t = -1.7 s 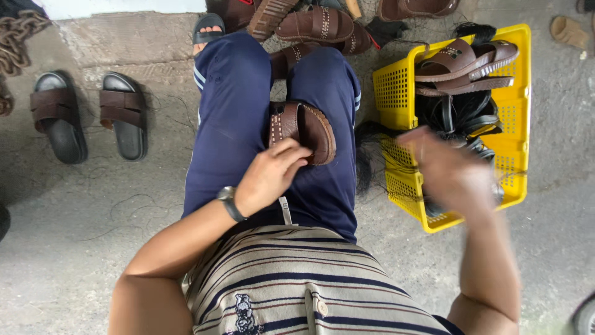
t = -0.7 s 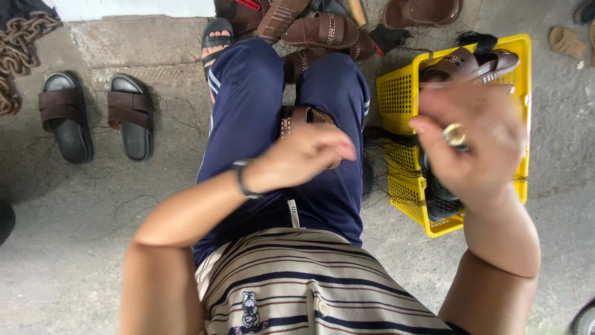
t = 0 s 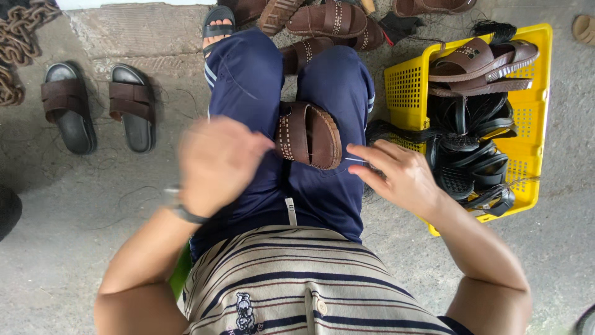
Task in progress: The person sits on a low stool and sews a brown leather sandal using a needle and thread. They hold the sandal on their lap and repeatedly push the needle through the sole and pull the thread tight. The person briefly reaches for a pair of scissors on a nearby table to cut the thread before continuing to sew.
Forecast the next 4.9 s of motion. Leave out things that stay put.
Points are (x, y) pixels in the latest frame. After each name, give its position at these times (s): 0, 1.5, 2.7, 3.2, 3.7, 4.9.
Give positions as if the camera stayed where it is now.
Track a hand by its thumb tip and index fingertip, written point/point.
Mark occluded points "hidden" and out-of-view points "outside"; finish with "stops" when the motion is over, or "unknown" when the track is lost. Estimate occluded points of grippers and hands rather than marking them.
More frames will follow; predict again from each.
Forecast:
brown leather sandal with stitched strap: (310, 136) (309, 133) (307, 134) (306, 131) (305, 135) (294, 117)
wooden-handled sewing awl: (363, 162) (344, 156) (342, 160) (347, 161) (353, 161) (341, 165)
needle with dark thread: (240, 88) hidden (320, 158) (332, 159) (344, 161) hidden
left hand: (269, 137)/(254, 138) (329, 176)/(331, 141) (321, 160)/(322, 152) (344, 171)/(350, 144) (314, 175)/(327, 138) (307, 149)/(310, 162)
right hand: (352, 168)/(347, 149) (365, 162)/(346, 156) (346, 168)/(344, 156) (388, 174)/(356, 155) (354, 162)/(345, 162) (345, 150)/(329, 144)

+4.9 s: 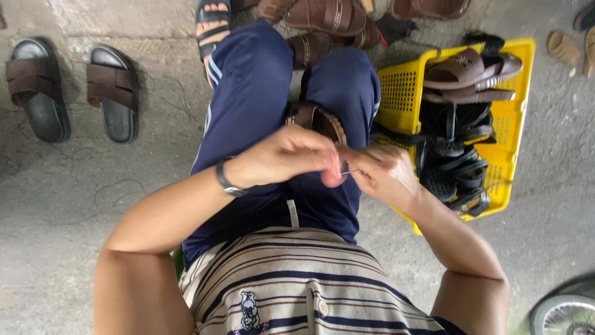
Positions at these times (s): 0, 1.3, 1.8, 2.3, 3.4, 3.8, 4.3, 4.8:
brown leather sandal with stitched strap: (316, 124) (334, 128) (345, 142) (313, 162) (313, 152) (318, 154) stops
wooden-handled sewing awl: (351, 171) (432, 175) (436, 185) (351, 190) (333, 192) (326, 193) (337, 200) (348, 208)
left hand: (330, 158)/(330, 171) (279, 143)/(231, 78) (285, 144)/(256, 82) (324, 208)/(331, 180) (325, 197)/(331, 177) (324, 209)/(322, 210) (325, 204)/(323, 188) (320, 205)/(333, 174)
right hand: (356, 157)/(341, 150) (410, 172)/(409, 146) (408, 182)/(413, 158) (331, 193)/(334, 169) (347, 205)/(335, 190) (331, 199)/(333, 193) (342, 207)/(333, 193) (330, 205)/(329, 202)

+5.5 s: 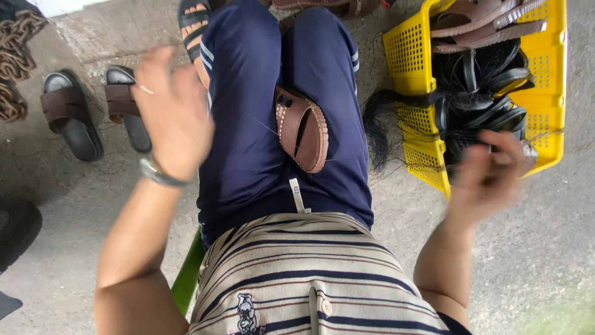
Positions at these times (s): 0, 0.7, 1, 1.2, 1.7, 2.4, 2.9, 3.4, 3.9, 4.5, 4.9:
brown leather sandal with stitched strap: (301, 129) (301, 119) (302, 125) (305, 118) (304, 118) (307, 116) (305, 119) (306, 125) (306, 125) (306, 125) (305, 118)
wooden-handled sewing awl: (350, 167) (353, 162) (346, 161) (342, 160) (332, 158) (331, 162) (329, 166) (450, 152) (334, 155) (327, 151) (334, 149)
needle with dark thread: (146, 90) (146, 89) (145, 88) (275, 128) (304, 141) (345, 158) (315, 157) (170, 99) (195, 103) (226, 107) (286, 121)
left hand: (218, 82)/(218, 85) (326, 169)/(333, 159) (242, 98)/(223, 70) (319, 164)/(321, 140) (313, 163)/(315, 161) (331, 162)/(338, 145) (310, 167)/(314, 140) (226, 90)/(227, 86) (279, 103)/(289, 114) (277, 123)/(272, 93) (325, 162)/(325, 134)
right hand: (475, 150)/(470, 148) (330, 162)/(327, 146) (348, 163)/(330, 152) (354, 163)/(334, 152) (333, 162)/(329, 152) (392, 181)/(360, 156) (310, 168)/(315, 161) (429, 130)/(430, 126) (336, 146)/(320, 141) (351, 159)/(332, 149) (351, 156)/(335, 146)

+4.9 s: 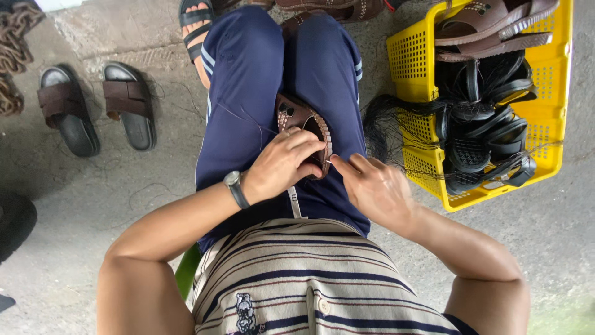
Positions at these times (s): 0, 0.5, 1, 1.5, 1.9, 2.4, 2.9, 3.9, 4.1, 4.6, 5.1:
brown leather sandal with stitched strap: (304, 130) (301, 133) (302, 133) (301, 141) (302, 132) (302, 130) (302, 133) (301, 130) (302, 129) (302, 143) (302, 143)
wooden-handled sewing awl: (332, 163) (331, 167) (338, 167) (344, 168) (334, 166) (323, 163) (324, 166) (332, 174) (333, 175) (329, 170) (325, 165)
needle with dark thread: (284, 132) (311, 167) hidden hidden hidden hidden hidden (314, 171) (317, 164) (254, 151) (220, 132)
left hand: (323, 175)/(323, 147) (304, 167)/(315, 166) (313, 157)/(313, 147) (247, 135)/(261, 129) (318, 179)/(317, 152) (318, 174)/(304, 161) (313, 170)/(310, 150) (307, 184)/(310, 150) (313, 177)/(313, 155) (282, 156)/(281, 140) (286, 129)/(294, 128)
right hand: (349, 170)/(333, 160) (331, 174)/(329, 161) (356, 181)/(326, 157) (357, 175)/(344, 165) (352, 173)/(331, 163) (335, 172)/(326, 163) (338, 175)/(328, 165) (324, 175)/(318, 175) (316, 179)/(318, 177) (362, 166)/(368, 143) (327, 154)/(310, 149)

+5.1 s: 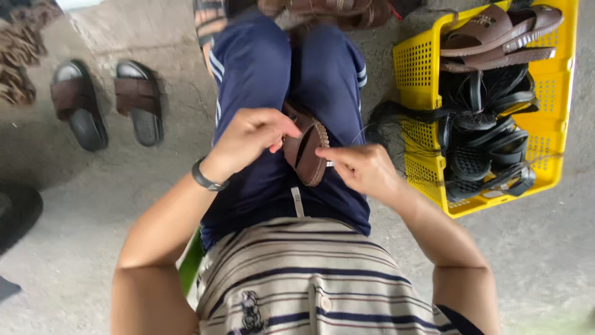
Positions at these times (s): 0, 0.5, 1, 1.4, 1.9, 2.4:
brown leather sandal with stitched strap: (306, 144) (306, 144) (311, 132) (307, 133) (314, 136) (308, 131)
needle with dark thread: (231, 127) (191, 102) (287, 139) (317, 162) (301, 151) (285, 141)
left hand: (295, 127)/(302, 127) (259, 122)/(254, 101) (329, 179)/(325, 150) (312, 163)/(315, 161) (308, 144)/(303, 121) (322, 180)/(320, 151)
right hand: (334, 154)/(317, 149) (351, 171)/(330, 161) (343, 172)/(331, 163) (334, 171)/(331, 161) (377, 181)/(356, 168) (357, 171)/(333, 160)

